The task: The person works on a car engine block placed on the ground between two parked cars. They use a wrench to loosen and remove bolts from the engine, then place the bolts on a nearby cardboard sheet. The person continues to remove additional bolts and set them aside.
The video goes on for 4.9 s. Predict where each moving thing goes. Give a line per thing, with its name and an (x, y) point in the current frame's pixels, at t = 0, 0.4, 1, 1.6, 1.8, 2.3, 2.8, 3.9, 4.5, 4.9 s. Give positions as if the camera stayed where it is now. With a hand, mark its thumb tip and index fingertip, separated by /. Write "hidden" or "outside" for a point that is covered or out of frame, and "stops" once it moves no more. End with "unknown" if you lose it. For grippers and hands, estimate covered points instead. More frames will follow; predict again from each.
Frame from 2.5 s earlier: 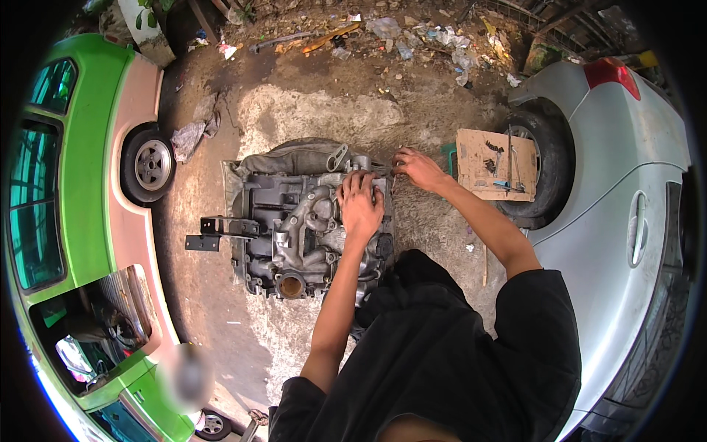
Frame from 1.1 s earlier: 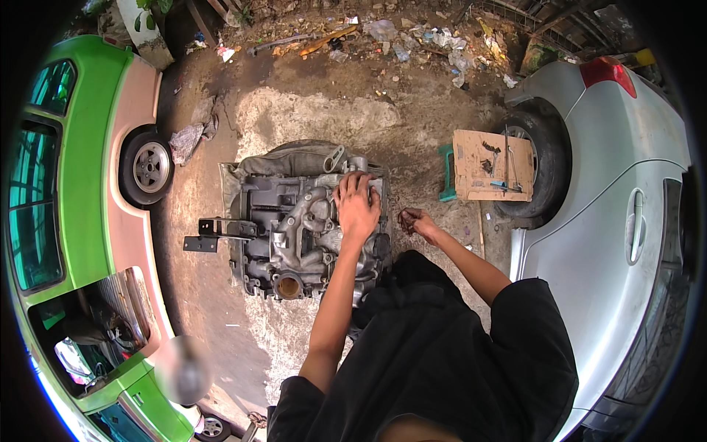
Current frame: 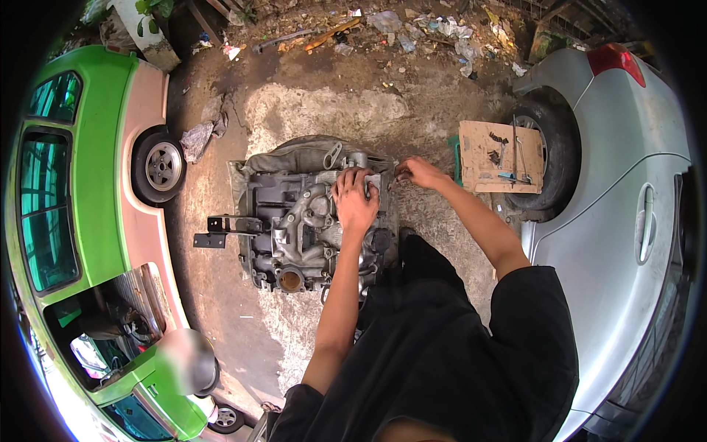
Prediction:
small metal wrench: (397, 178) (391, 220) (405, 188) (394, 180) (392, 180) (396, 194) (399, 207) (394, 178) (396, 197) (413, 183)
right hand: (399, 178)/(398, 174) (388, 209)/(387, 217) (403, 189)/(403, 186) (396, 184)/(395, 179) (394, 183)/(392, 179) (390, 196)/(391, 198) (399, 206)/(397, 218) (407, 179)/(396, 176) (387, 197)/(387, 199) (406, 180)/(403, 188)

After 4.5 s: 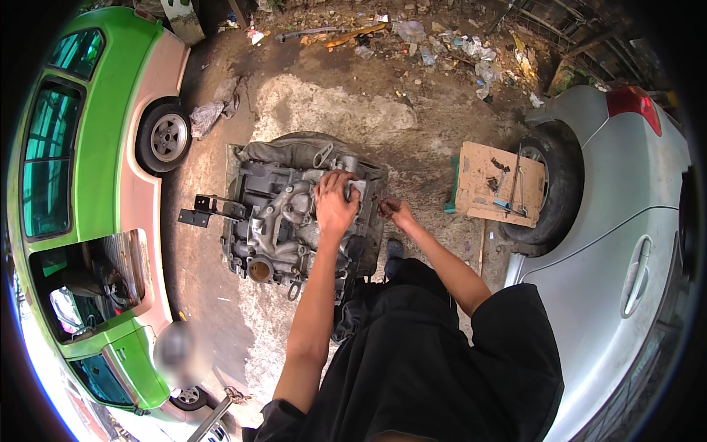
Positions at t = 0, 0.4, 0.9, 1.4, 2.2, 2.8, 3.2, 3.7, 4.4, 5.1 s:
small metal wrench: (384, 207) (404, 196) (387, 185) (382, 187) (387, 200) (393, 201) (390, 181) (385, 185) (379, 222) (388, 185)
right hand: (375, 206)/(375, 207) (397, 191)/(394, 199) (394, 185)/(391, 182) (389, 184)/(386, 183) (388, 195)/(389, 205) (391, 198)/(389, 204) (396, 177)/(395, 177) (387, 184)/(388, 183) (376, 207)/(370, 219) (394, 185)/(391, 182)

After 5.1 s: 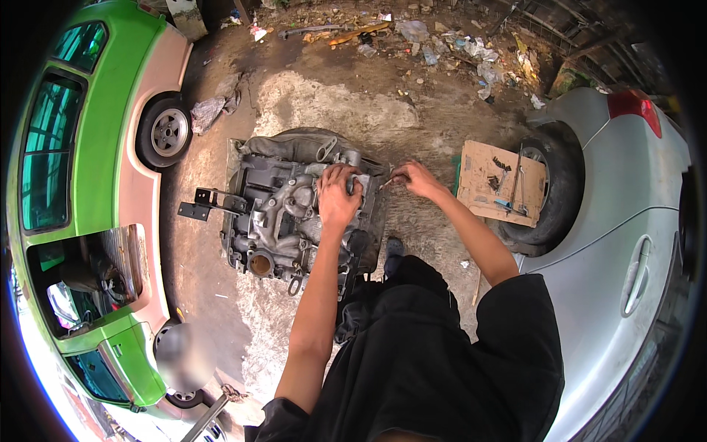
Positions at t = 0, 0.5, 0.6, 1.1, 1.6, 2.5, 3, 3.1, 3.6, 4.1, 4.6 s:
small metal wrench: (390, 181) (386, 181) (386, 180) (385, 183) (388, 186) (394, 185) (384, 181) (383, 181) (384, 197) (395, 192) (384, 183)
right hand: (396, 181)/(393, 179) (400, 181)/(389, 177) (400, 180)/(388, 177) (402, 186)/(390, 178) (393, 184)/(391, 184) (395, 185)/(397, 183) (391, 181)/(387, 177) (389, 181)/(386, 178) (382, 193)/(382, 201) (391, 191)/(392, 195) (389, 185)/(387, 180)

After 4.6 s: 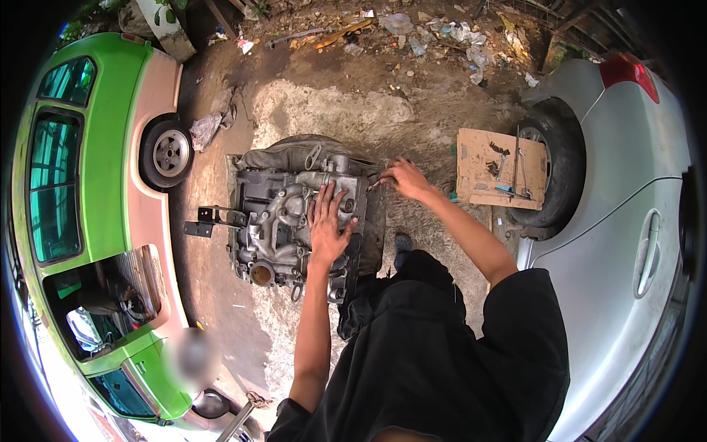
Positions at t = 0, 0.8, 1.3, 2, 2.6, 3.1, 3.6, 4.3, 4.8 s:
small metal wrench: (379, 182) (378, 204) (402, 195) (379, 181) (384, 200) (399, 200) (382, 179) (385, 187) (386, 207)
right hand: (383, 183)/(382, 179) (371, 201)/(370, 206) (392, 192)/(394, 196) (390, 177)/(381, 175) (376, 198)/(376, 204) (392, 197)/(390, 202) (384, 181)/(383, 177) (384, 188)/(384, 185) (383, 196)/(379, 207)

